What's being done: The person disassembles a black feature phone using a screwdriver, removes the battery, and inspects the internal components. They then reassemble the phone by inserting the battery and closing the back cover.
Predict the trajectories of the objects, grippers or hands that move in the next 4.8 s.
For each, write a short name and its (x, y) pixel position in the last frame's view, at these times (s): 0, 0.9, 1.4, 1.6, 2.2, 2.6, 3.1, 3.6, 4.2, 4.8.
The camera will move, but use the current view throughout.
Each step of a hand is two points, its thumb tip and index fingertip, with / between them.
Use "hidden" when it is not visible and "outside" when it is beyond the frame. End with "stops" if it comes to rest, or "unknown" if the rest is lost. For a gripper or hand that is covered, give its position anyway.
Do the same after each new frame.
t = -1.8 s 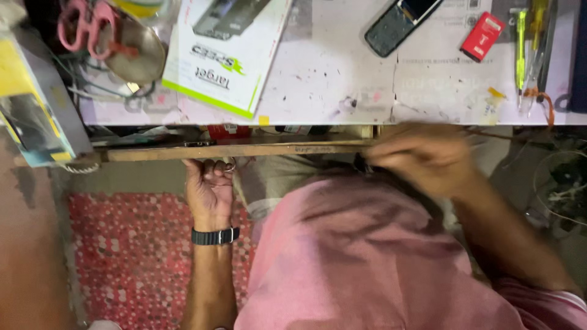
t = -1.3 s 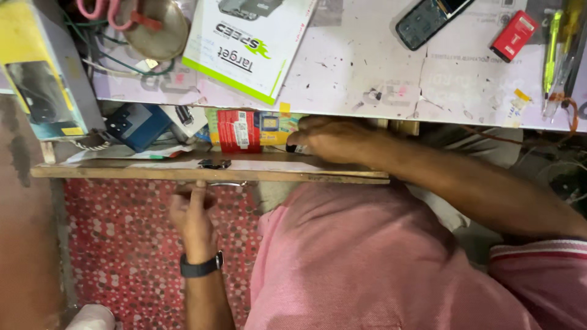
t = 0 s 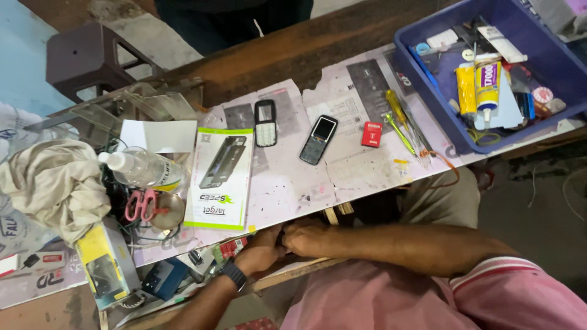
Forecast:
black feature phone body: (318, 139) (318, 139) (318, 139) (318, 139) (323, 147) (325, 125) (322, 125) (321, 126) stops
white and black phone battery: hidden hidden (354, 214) (365, 202) (373, 172) (373, 156) (348, 136) (313, 132) stops
left hand: (289, 249)/(287, 217) (296, 257)/(293, 250) (274, 293)/(271, 287) (287, 248)/(288, 236) (333, 155)/(319, 140) (321, 116)/(326, 119) (309, 111)/(328, 113) (308, 110)/(326, 115) (305, 109)/(321, 115) (306, 111)/(321, 116)
right hand: (291, 247)/(291, 248) (302, 258)/(300, 254) (361, 217)/(353, 205) (379, 196)/(370, 188) (384, 179)/(377, 165) (380, 164)/(373, 148) (362, 139)/(361, 125) (327, 130)/(327, 120) (322, 128)/(324, 117) (321, 126)/(323, 116)

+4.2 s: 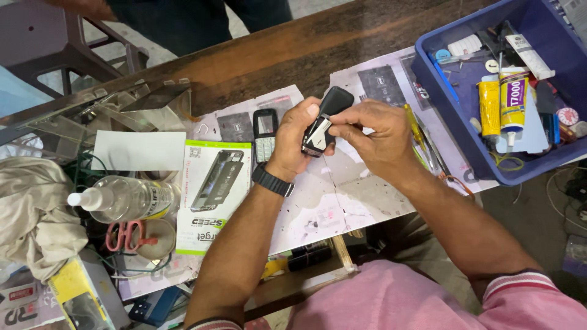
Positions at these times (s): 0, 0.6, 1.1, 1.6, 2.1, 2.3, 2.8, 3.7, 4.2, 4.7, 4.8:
black feature phone body: (327, 121) (327, 123) (336, 105) (334, 100) (337, 100) (341, 100) (342, 103) stops
left hand: (312, 105)/(328, 111) (313, 107)/(329, 112) (335, 108)/(328, 114) (332, 114)/(329, 95) (335, 120)/(330, 96) (339, 123)/(335, 99) (338, 130)/(339, 94) (338, 130)/(339, 102) stops
right hand: (333, 130)/(336, 118) (332, 127)/(335, 116) (337, 126)/(337, 107) (349, 117)/(340, 108) (351, 118)/(346, 115) (354, 116)/(351, 116) (356, 117)/(356, 117) stops

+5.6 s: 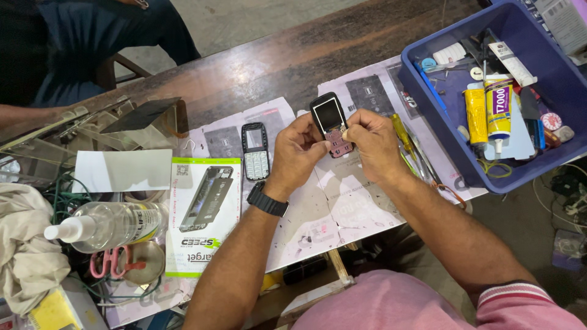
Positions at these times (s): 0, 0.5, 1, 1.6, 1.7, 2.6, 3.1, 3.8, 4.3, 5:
right hand: (347, 134)/(348, 135) (346, 133)/(347, 134) (343, 134)/(342, 135) (343, 135)/(339, 131) (343, 136)/(340, 133) (348, 134)/(347, 136) (356, 127)/(356, 108) (346, 134)/(343, 99) (356, 126)/(346, 104) (354, 120)/(349, 109)

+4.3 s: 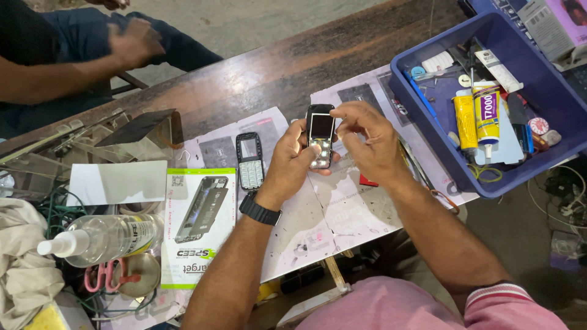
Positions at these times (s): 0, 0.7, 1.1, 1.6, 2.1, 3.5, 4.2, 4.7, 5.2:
left hand: (316, 146)/(321, 119) (317, 147)/(322, 124) (317, 150)/(322, 124) (318, 151)/(322, 127) (319, 150)/(324, 126) (316, 143)/(318, 124) (318, 143)/(314, 117) (323, 147)/(308, 106) (319, 146)/(317, 122)
right hand: (345, 133)/(335, 113) (343, 128)/(338, 118) (338, 128)/(339, 111) (340, 126)/(343, 104) (342, 128)/(345, 107) (330, 147)/(328, 125) (328, 134)/(324, 124) (341, 123)/(328, 116) (344, 124)/(328, 120)

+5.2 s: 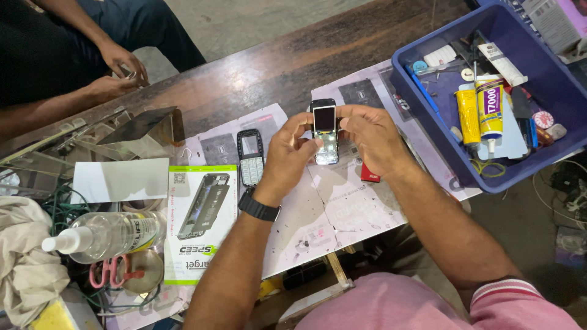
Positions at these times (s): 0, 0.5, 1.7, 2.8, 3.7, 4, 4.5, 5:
black feature phone body: (325, 132) (325, 139) (326, 142) (329, 141) (330, 146) stops
left hand: (320, 143)/(319, 119) (325, 149)/(325, 124) (322, 148)/(325, 130) (320, 150)/(314, 131) (321, 146)/(316, 131) stops
right hand: (346, 121)/(329, 117) (337, 125)/(329, 121) (337, 135)/(332, 129) (326, 139)/(327, 132) (324, 131)/(321, 131) stops

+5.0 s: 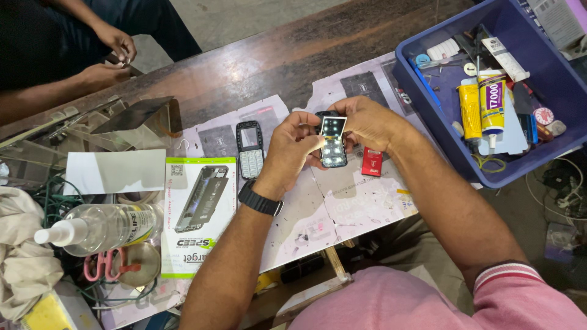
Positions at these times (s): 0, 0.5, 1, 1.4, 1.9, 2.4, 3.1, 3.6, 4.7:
black feature phone body: (331, 139) (332, 140) (331, 140) (329, 140) (330, 140) (330, 139) (326, 135) (323, 134) (306, 127)
left hand: (321, 138)/(321, 123) (321, 138)/(322, 125) (321, 141)/(321, 126) (319, 142)/(320, 126) (322, 146)/(322, 127) (322, 145)/(322, 124) (320, 140)/(317, 120) (321, 137)/(309, 119) (301, 117)/(306, 120)
right hand: (326, 126)/(324, 126) (327, 127)/(321, 126) (326, 127)/(322, 129) (325, 130)/(321, 126) (326, 131)/(321, 127) (326, 126)/(323, 127) (332, 112)/(318, 106) (332, 116)/(321, 96) (322, 149)/(314, 124)

